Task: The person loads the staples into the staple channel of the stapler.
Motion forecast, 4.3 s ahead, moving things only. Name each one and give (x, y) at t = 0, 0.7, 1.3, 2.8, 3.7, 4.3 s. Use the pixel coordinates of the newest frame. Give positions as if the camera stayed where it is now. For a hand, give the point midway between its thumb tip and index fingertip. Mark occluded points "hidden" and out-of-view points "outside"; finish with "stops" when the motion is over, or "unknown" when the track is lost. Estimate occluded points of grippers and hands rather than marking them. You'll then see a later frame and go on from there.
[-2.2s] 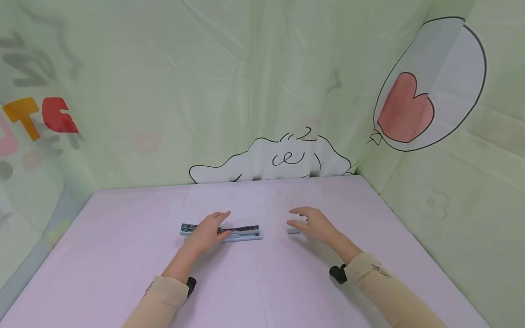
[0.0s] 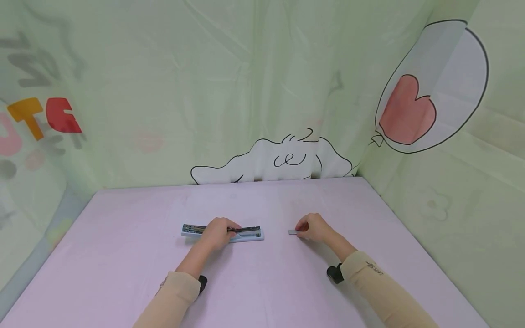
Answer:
silver strip of staples: (294, 232) (293, 230) (285, 225) (257, 228) stops
right hand: (309, 233) (308, 230) (299, 226) (271, 227) stops

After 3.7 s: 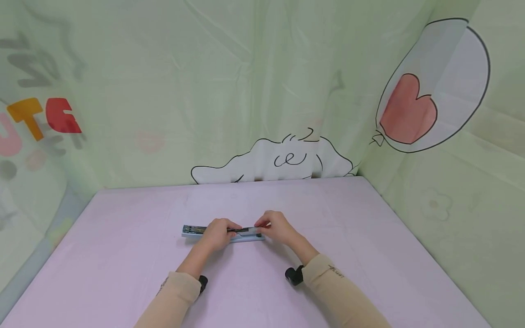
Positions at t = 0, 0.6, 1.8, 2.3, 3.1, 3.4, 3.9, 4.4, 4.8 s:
light blue stapler: (224, 234) (224, 234) (224, 234) (225, 235) (225, 234) (225, 234) (227, 233) (232, 231) (236, 230)
left hand: (251, 231) (251, 231) (249, 231) (219, 230) (206, 229) (208, 226) (217, 218) (231, 213) (244, 213)

